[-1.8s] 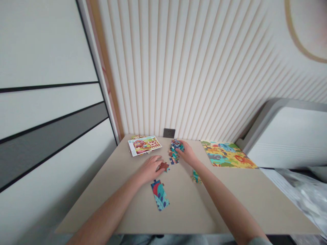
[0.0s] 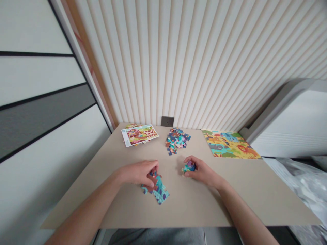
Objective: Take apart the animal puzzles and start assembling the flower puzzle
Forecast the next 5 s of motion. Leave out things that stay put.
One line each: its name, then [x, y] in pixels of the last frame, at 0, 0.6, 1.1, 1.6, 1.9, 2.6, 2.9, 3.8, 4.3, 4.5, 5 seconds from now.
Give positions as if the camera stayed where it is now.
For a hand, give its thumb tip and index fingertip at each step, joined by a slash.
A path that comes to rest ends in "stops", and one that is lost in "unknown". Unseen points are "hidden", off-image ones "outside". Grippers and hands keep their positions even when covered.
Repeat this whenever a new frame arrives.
yellow safari animal puzzle: [229, 144] [229, 144] [229, 144] [229, 144] [229, 144] [229, 158] [220, 181] [222, 184] [223, 184] [221, 173] [219, 166]
reddish-brown puzzle piece: [148, 185] [158, 158] [168, 162] [175, 134] hidden hidden hidden hidden hidden hidden hidden
teal and red puzzle section: [159, 189] [165, 194] [171, 170] [178, 140] hidden hidden hidden hidden hidden hidden hidden
green and blue puzzle pieces: [189, 167] [174, 187] [182, 169] [184, 138] hidden hidden hidden hidden hidden hidden hidden
left hand: [151, 185]/[157, 175] [163, 157]/[160, 159] [169, 159]/[171, 162] [167, 157]/[171, 149] [170, 166]/[175, 159] [169, 160]/[172, 158] [172, 166]/[176, 162] [190, 199]/[196, 185] [197, 200]/[202, 189] [202, 193]/[205, 183] [204, 186]/[207, 176]
right hand: [185, 175]/[183, 164] [169, 202]/[166, 184] [175, 175]/[176, 163] [177, 139]/[179, 140] [184, 136]/[188, 132] [202, 168]/[208, 159] [186, 198]/[189, 178] [258, 230]/[248, 202] [264, 222]/[250, 203] [257, 194]/[250, 181] [247, 168]/[246, 165]

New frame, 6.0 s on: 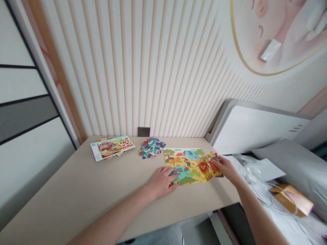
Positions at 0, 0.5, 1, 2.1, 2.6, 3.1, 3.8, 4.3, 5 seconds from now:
yellow safari animal puzzle: [189, 165] [188, 166] [187, 166] [186, 166] [184, 166] [185, 166] [185, 169] stops
left hand: [178, 185]/[179, 177] [177, 185]/[180, 177] [177, 185]/[179, 177] [176, 185]/[178, 177] [176, 186]/[178, 177] [176, 186]/[178, 177] [172, 179]/[171, 169] stops
right hand: [212, 161]/[211, 159] [211, 165]/[213, 168] [204, 163]/[205, 160] [206, 141]/[207, 142] [191, 155]/[192, 154] [194, 157]/[194, 156] [173, 151]/[174, 148] [180, 144]/[181, 144] [186, 155]/[189, 151]

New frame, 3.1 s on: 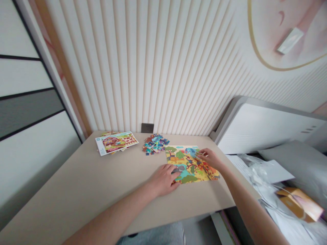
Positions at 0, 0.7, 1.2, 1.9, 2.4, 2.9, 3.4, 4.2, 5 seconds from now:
left hand: [180, 184]/[181, 175] [176, 177]/[175, 167] [176, 177]/[175, 167] [175, 177]/[175, 167] [175, 176]/[176, 167] [175, 176]/[176, 168] [177, 180]/[178, 166] [181, 186]/[177, 169] [180, 187]/[177, 168]
right hand: [199, 155]/[199, 155] [177, 148]/[178, 146] [184, 142]/[185, 142] [190, 153]/[193, 149] [193, 146]/[196, 143] [187, 157]/[186, 151] [177, 157]/[180, 157] [178, 175]/[177, 166] [186, 162]/[186, 157]

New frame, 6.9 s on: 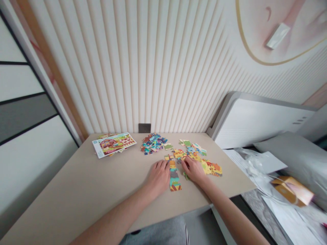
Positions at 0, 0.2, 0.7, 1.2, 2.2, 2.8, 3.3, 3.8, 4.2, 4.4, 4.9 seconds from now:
left hand: [169, 171]/[173, 165] [166, 171]/[170, 164] [164, 169]/[168, 161] [167, 167]/[169, 158] [181, 189]/[186, 177] [179, 187]/[183, 181] [179, 186]/[183, 181] [176, 178]/[180, 175] [176, 186]/[174, 170] [175, 181]/[174, 171] [175, 181]/[170, 173]
right hand: [183, 162]/[184, 166] [175, 169]/[176, 162] [170, 179]/[166, 166] [173, 177]/[166, 169] [196, 165]/[197, 157] [196, 169]/[194, 165] [188, 180]/[190, 170] [200, 163]/[200, 158] [210, 171]/[213, 165] [207, 172]/[210, 163] [204, 163]/[207, 155]

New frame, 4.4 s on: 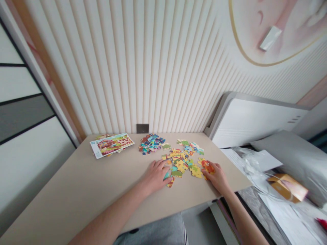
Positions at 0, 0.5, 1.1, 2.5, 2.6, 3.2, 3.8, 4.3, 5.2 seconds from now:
yellow safari animal puzzle: [185, 161] [185, 160] [184, 160] [184, 152] [185, 150] [188, 149] [188, 147] [187, 143] [191, 135]
left hand: [173, 180]/[172, 170] [172, 180]/[167, 172] [173, 178]/[168, 171] [177, 160]/[177, 150] [178, 157]/[177, 147] [184, 160]/[183, 146] [178, 147]/[177, 141] [174, 147]/[176, 146] [170, 147]/[175, 140]
right hand: [204, 170]/[207, 162] [201, 161]/[204, 154] [200, 161]/[198, 158] [189, 154]/[190, 147] [189, 153]/[191, 146] [190, 146]/[190, 142] [180, 151]/[182, 142] [181, 151]/[180, 141] [177, 149]/[173, 145]

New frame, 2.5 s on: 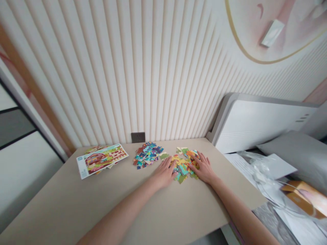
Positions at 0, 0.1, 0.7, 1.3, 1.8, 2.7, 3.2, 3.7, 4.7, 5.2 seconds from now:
yellow safari animal puzzle: [184, 164] [185, 162] [188, 161] [189, 158] [187, 154] [191, 145] [192, 146] [194, 146] [195, 144] [195, 147]
left hand: [176, 174]/[176, 161] [178, 170]/[176, 158] [184, 173]/[183, 156] [177, 158]/[176, 151] [173, 158]/[175, 155] [169, 158]/[174, 149] [172, 161]/[178, 155] [173, 163]/[177, 159] [174, 163]/[177, 162] [167, 176]/[171, 175]
right hand: [190, 166]/[191, 156] [190, 163]/[192, 154] [191, 156]/[190, 150] [180, 162]/[181, 151] [180, 162]/[179, 150] [176, 159]/[172, 155] [184, 155]/[187, 145] [187, 152]/[191, 144] [182, 153]/[180, 151] [176, 160]/[175, 161]

